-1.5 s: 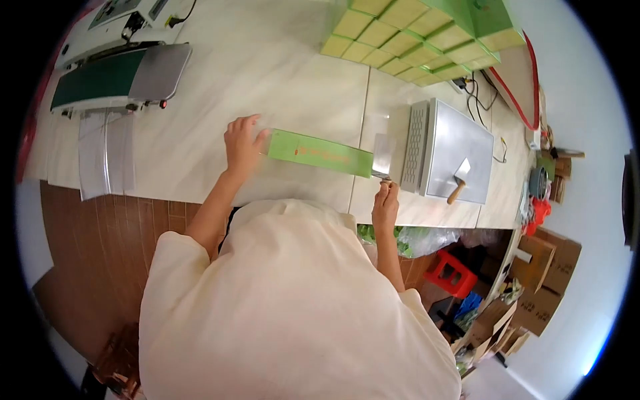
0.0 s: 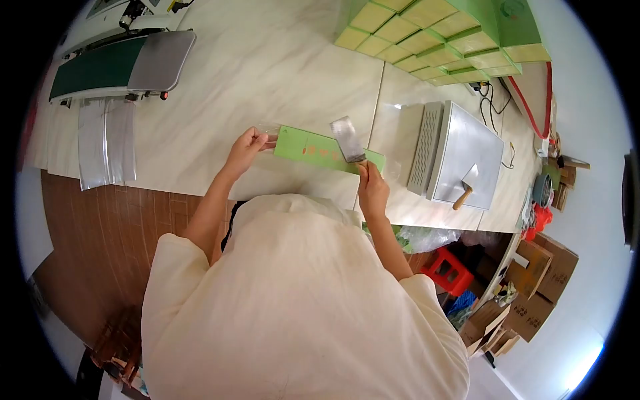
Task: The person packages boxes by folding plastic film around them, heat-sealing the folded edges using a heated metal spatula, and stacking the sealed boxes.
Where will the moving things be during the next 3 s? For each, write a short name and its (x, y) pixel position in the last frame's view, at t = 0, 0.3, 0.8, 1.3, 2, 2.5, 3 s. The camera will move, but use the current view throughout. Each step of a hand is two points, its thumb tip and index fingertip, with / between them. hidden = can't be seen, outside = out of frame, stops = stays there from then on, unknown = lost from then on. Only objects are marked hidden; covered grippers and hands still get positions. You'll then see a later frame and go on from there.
rectangular metal spatula with wooden handle: (351, 146) (317, 170) (315, 166) (330, 168) (266, 134) (446, 160) (463, 162)
left hand: (266, 133)/(263, 142) (267, 133)/(266, 141) (267, 134)/(264, 142) (266, 132)/(266, 141) (262, 132)/(268, 140) (235, 126)/(243, 131) (239, 165)/(241, 163)
right hand: (360, 167)/(363, 164) (330, 191)/(333, 186) (328, 188)/(329, 184) (329, 190)/(327, 193) (268, 155)/(273, 161) (442, 171)/(436, 173) (450, 168)/(464, 166)

